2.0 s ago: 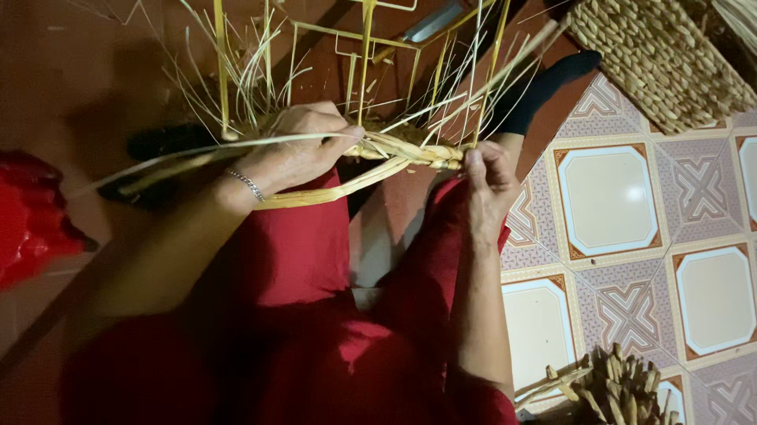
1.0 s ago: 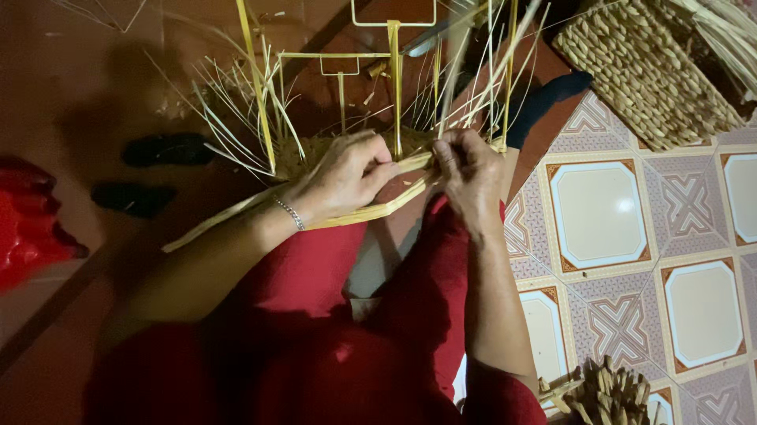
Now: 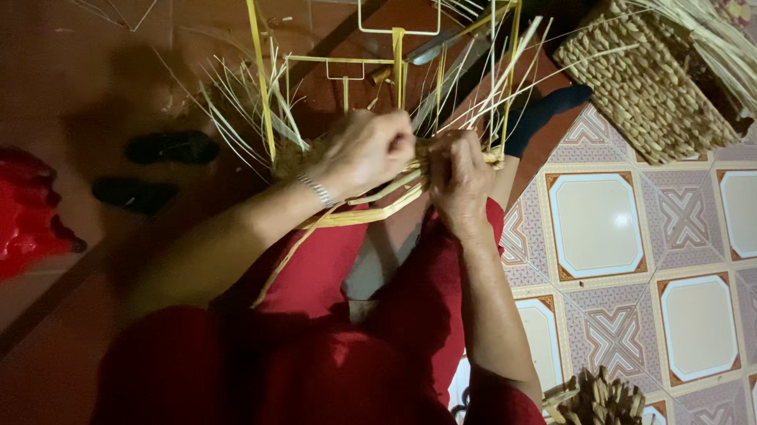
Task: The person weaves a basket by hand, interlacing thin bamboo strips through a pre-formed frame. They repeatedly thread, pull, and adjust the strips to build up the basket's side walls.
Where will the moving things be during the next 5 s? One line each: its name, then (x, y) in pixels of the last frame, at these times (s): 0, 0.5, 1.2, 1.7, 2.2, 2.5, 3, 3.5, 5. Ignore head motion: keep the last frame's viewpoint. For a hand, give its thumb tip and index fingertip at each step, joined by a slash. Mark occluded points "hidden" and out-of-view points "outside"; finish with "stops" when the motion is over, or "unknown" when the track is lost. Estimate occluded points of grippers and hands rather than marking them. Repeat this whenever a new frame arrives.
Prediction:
yellow wire basket frame with woven base: (384, 100) (383, 95) (390, 94) (384, 106) (382, 99) (387, 94) (387, 80) (389, 78) (386, 105)
wide flat dried reed strand: (373, 215) (358, 208) (361, 208) (396, 201) (368, 141) (326, 80) (325, 81) (328, 157) (329, 195)
narrow dried reed strand: (317, 220) (305, 202) (306, 208) (397, 176) (349, 160) (283, 114) (275, 99) (249, 147) (358, 181)
thin pale bamboo strip: (348, 105) (293, 115) (303, 98) (311, 85) (311, 85) hidden hidden hidden hidden
left hand: (399, 138)/(395, 150) (274, 85)/(274, 88) (321, 96)/(340, 63) (381, 219)/(378, 173) (342, 129)/(338, 104) (407, 179)/(427, 164) (392, 119)/(399, 104) (369, 117)/(370, 105) (294, 224)/(301, 197)
right hand: (434, 145)/(438, 145) (435, 145)/(432, 137) (435, 143)/(430, 137) (442, 143)/(430, 141) (417, 167)/(416, 150) (433, 134)/(439, 120) (387, 145)/(404, 137) (399, 144)/(415, 134) (433, 143)/(441, 136)

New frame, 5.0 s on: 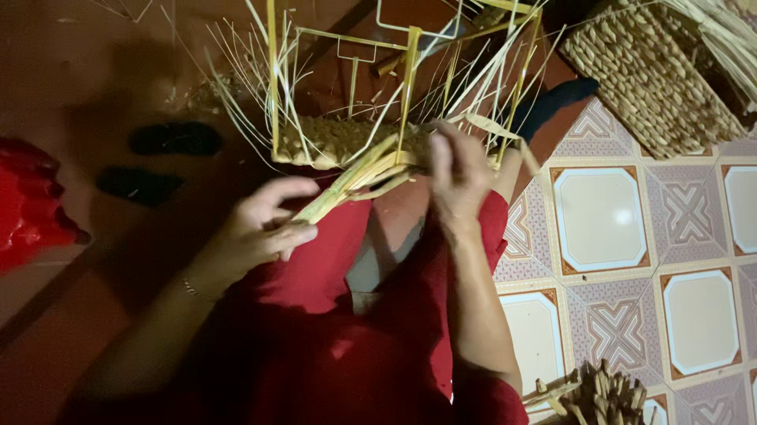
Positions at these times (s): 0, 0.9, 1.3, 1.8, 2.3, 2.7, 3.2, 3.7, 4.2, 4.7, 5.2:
yellow wire basket frame with woven base: (393, 100) (384, 94) (394, 92) (386, 90) (389, 97) (383, 97) (380, 97) (377, 93) (385, 90) stops
wide flat dried reed strand: (335, 192) (303, 189) (267, 177) (264, 169) (297, 255) (294, 202) (318, 177) (374, 185) (357, 256) (358, 251) (336, 262)
narrow dried reed strand: (367, 179) (309, 200) (297, 204) (297, 204) (297, 204) (297, 204) (249, 214) (361, 219) (298, 210) (299, 209) (213, 166)
left hand: (300, 223)/(306, 195) (249, 234)/(242, 204) outside (266, 187)/(285, 162) (330, 245)/(323, 244) (304, 233)/(293, 204) (292, 180)/(300, 184) (366, 214)/(366, 208) (358, 178)/(367, 173) (382, 188)/(389, 174) (381, 140)/(390, 137)
right hand: (441, 140)/(449, 132) (495, 152)/(493, 150) (502, 148)/(501, 149) (433, 136)/(432, 131) (389, 123)/(400, 124) (394, 137)/(399, 126) (399, 172)/(379, 151) (380, 158)/(387, 150) (390, 145)/(395, 137) (388, 148)/(388, 139) (379, 138)/(374, 139)

